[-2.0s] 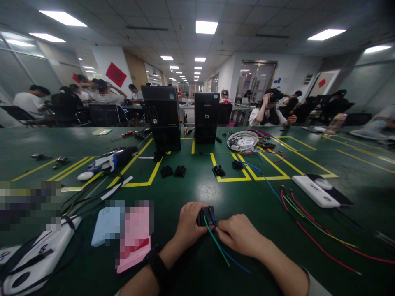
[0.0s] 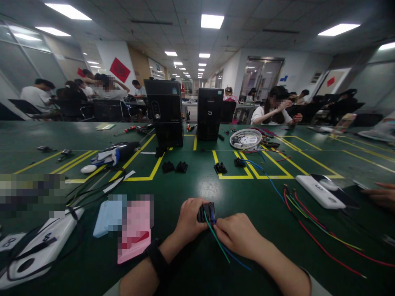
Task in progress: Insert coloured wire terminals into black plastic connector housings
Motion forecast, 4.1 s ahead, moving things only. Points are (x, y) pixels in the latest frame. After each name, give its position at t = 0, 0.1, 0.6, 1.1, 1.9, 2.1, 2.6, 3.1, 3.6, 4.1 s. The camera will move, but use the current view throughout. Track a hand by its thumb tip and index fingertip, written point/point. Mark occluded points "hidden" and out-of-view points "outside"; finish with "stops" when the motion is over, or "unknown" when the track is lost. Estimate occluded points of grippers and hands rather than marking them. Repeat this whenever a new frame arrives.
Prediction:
blue wire: (213, 217) (212, 217) (219, 216) (213, 217) (212, 215) (215, 214) (216, 215) (229, 214) (214, 216) (254, 231)
right hand: (215, 226)/(222, 233) (214, 227)/(221, 234) (225, 218)/(233, 226) (217, 226)/(223, 232) (217, 223)/(216, 228) (221, 218)/(217, 219) (220, 220)/(216, 220) (226, 215)/(222, 214) (219, 223)/(214, 221) (263, 183)/(263, 176)

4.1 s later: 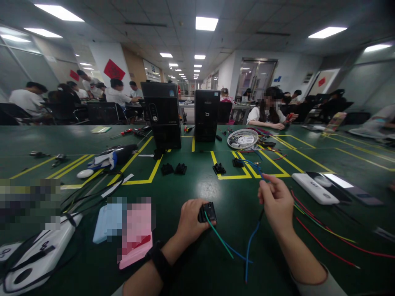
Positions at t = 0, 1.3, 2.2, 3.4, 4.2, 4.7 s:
blue wire: (255, 229) (262, 175) (242, 161) (253, 182) stops
blue wire: (232, 249) (231, 248) (232, 249) (237, 252) (226, 221) (224, 224)
right hand: (261, 182)/(262, 176) (227, 166)/(224, 163) (220, 164)/(221, 161) (215, 234)/(213, 230) (217, 222)/(213, 222) (215, 227)/(212, 227)

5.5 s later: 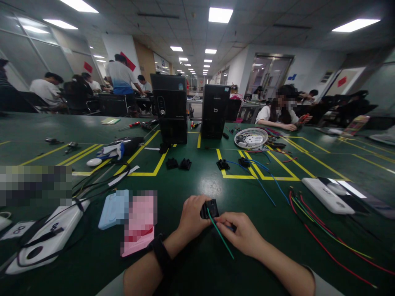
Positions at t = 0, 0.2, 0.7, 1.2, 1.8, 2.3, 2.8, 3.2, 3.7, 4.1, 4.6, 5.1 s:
right hand: (219, 223)/(216, 225) (222, 220)/(218, 222) (221, 224)/(217, 227) (221, 224)/(216, 225) (221, 222)/(217, 224) (222, 223)/(217, 222) (221, 226)/(216, 224) (221, 225)/(216, 223) (221, 226)/(216, 225) (221, 224)/(216, 222) (222, 223)/(218, 222) (225, 218)/(221, 219)

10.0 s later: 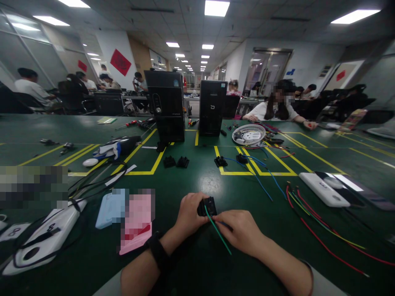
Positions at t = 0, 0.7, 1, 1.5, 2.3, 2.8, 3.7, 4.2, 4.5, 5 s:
blue wire: (225, 224) (226, 223) (227, 222) (228, 223) (224, 223) (225, 225) (225, 222) (224, 229) (228, 217) (225, 227)

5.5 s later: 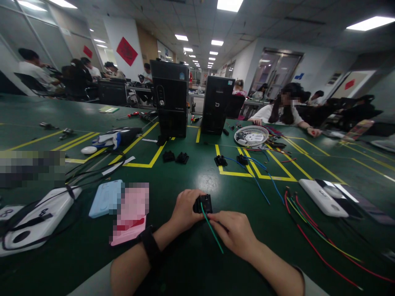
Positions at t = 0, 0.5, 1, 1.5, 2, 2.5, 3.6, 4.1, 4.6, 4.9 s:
blue wire: (221, 224) (221, 217) (218, 226) (224, 219) (219, 224) (219, 225) (220, 228) stops
right hand: (213, 223)/(207, 220) (218, 216)/(212, 214) (212, 225)/(206, 221) (216, 220)/(211, 217) (215, 222)/(208, 218) stops

